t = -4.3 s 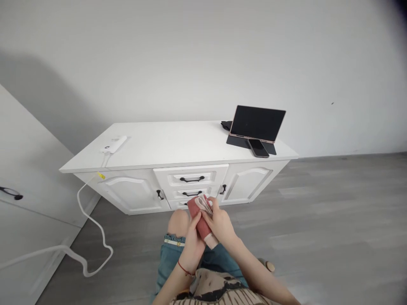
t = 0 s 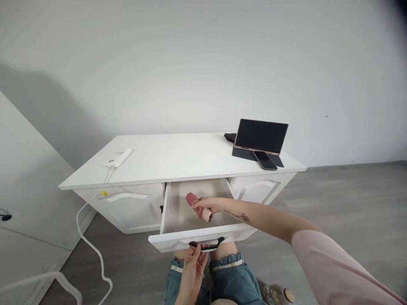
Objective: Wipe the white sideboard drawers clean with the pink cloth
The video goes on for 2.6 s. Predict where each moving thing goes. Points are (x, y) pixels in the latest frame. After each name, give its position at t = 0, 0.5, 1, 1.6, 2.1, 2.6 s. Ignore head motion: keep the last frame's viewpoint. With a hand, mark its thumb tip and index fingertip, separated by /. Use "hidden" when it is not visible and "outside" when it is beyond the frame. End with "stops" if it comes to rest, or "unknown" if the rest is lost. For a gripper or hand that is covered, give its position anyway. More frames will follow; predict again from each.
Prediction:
pink patterned cloth: (199, 208) (180, 225) (180, 189) (216, 183) (197, 192) (176, 202)
right hand: (192, 208)/(193, 207) (187, 229)/(177, 225) (180, 192)/(178, 186) (213, 188)/(215, 186) unknown

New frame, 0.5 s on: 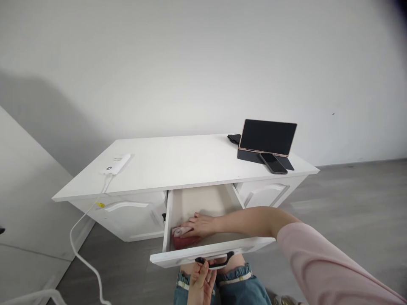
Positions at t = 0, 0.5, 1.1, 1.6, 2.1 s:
pink patterned cloth: (184, 236) (183, 196) (221, 188) (202, 198) (180, 210)
right hand: (192, 242)/(181, 237) (183, 200)/(181, 192) (218, 194)/(220, 192) unknown

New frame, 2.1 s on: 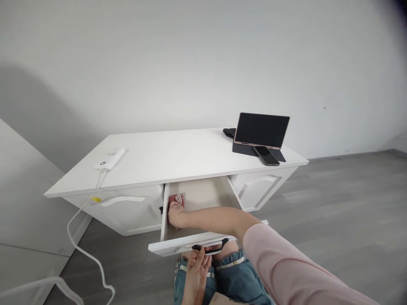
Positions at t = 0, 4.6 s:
pink patterned cloth: (176, 202) (194, 224)
white drawer with black handle: (208, 241) (208, 219)
left hand: (202, 250)/(197, 247) (182, 243)/(178, 241)
right hand: (173, 213)/(172, 208) (201, 221)/(197, 223)

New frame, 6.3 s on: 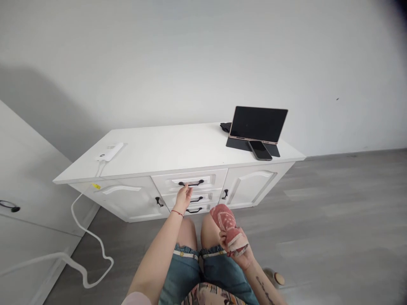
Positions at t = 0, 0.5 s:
pink patterned cloth: (229, 230) (207, 236)
left hand: (187, 185)/(187, 186) (200, 236)/(200, 226)
right hand: (235, 229)/(231, 231) (214, 245)/(209, 224)

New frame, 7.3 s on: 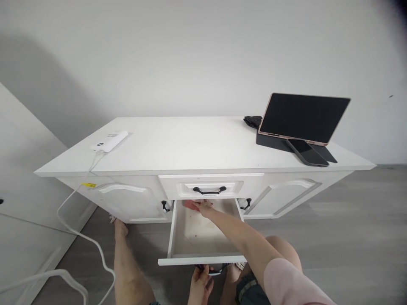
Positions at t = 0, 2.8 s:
left hand: (210, 264)/(205, 269) (212, 272)/(207, 266)

